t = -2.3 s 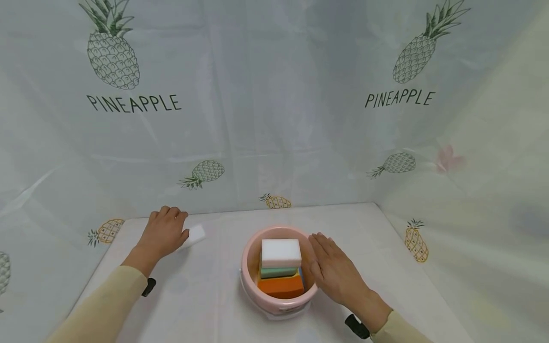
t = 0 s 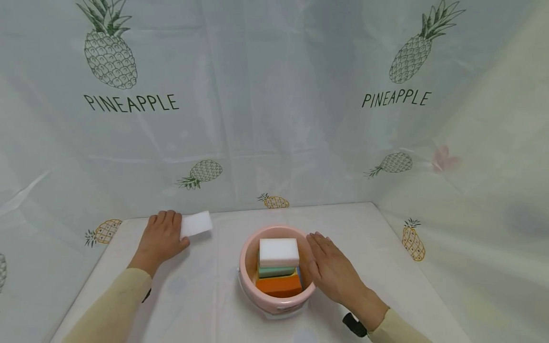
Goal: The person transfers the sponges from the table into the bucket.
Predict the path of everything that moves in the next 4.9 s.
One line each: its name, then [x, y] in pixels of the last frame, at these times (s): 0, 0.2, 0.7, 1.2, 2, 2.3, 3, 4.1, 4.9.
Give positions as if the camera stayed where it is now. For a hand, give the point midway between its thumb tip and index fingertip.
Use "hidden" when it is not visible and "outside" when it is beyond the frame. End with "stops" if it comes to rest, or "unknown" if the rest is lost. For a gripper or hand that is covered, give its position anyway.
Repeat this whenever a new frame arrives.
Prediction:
white rectangular sponge: [196, 224] [194, 220] [200, 212] [217, 210] [260, 235] [272, 247] [282, 268] [280, 278] [280, 279]
left hand: [177, 231] [176, 227] [180, 220] [198, 218] [243, 245] [253, 260] [266, 275] [269, 281] [274, 268]

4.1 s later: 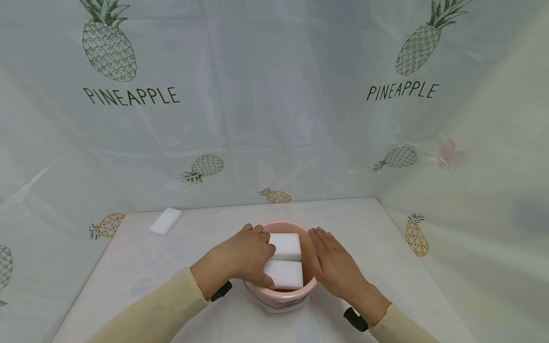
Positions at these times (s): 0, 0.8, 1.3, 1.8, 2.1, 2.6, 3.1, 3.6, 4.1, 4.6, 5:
left hand: [271, 276] [276, 264] [260, 234] [210, 212] [186, 213] [163, 220] [154, 227] [153, 232] [154, 234] [156, 232] [156, 227]

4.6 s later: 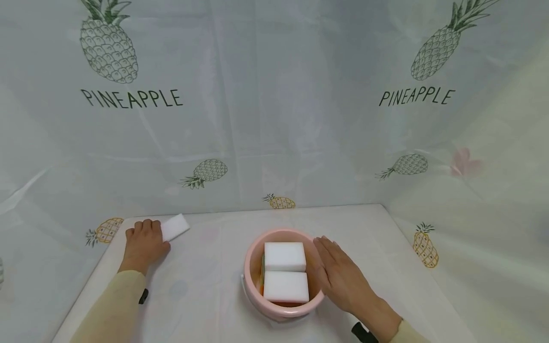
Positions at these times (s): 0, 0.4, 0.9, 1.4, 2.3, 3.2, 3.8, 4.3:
white rectangular sponge: [173, 228] [175, 227] [181, 226] [194, 224] [253, 244] [294, 279] [294, 286] [291, 289]
left hand: [156, 239] [156, 234] [162, 228] [175, 226] [232, 241] [272, 277] stops

